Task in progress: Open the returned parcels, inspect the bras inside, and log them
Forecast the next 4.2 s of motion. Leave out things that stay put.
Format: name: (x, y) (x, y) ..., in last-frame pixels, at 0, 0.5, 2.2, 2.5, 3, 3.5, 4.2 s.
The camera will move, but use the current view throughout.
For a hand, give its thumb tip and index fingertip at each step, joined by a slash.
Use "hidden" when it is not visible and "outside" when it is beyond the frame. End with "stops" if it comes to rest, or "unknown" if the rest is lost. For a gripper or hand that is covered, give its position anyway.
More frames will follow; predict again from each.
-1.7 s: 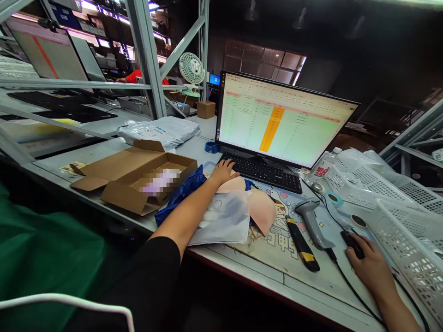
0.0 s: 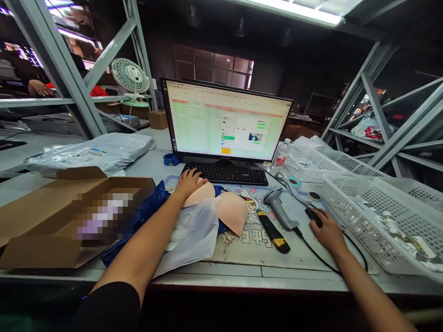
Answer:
frosted translucent plastic bag: (192, 233) (192, 233) (192, 233) (192, 233) (187, 239) (188, 241) (183, 268)
black wired computer mouse: (314, 217) (314, 218) (317, 218) (317, 218) (316, 217) (316, 218) (321, 236)
left hand: (204, 180)/(201, 173) (205, 179)/(201, 173) (117, 304)/(132, 289) (162, 267)/(160, 234) (176, 267)/(174, 239) (179, 274)/(178, 239) (132, 323)/(173, 283)
right hand: (313, 219)/(310, 209) (313, 219)/(310, 210) (314, 219)/(311, 209) (313, 218)/(311, 207) (312, 216)/(310, 207) (311, 217)/(311, 207) (206, 218)/(211, 215)

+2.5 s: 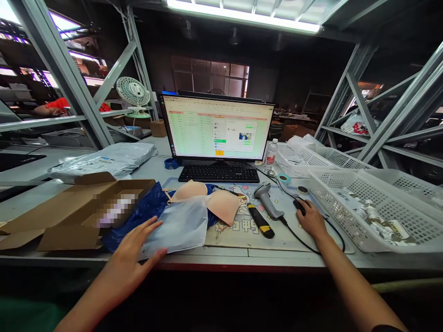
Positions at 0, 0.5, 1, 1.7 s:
frosted translucent plastic bag: (180, 225) (184, 229) (185, 230) (179, 250)
black wired computer mouse: (300, 207) (300, 207) (299, 208) (291, 217)
left hand: (162, 247)/(161, 223) (176, 253)/(174, 231) (178, 258)/(177, 230) (140, 289)/(172, 260)
right hand: (299, 209)/(298, 200) (298, 208)/(297, 200) (298, 208)/(298, 200) (198, 209)/(204, 208)

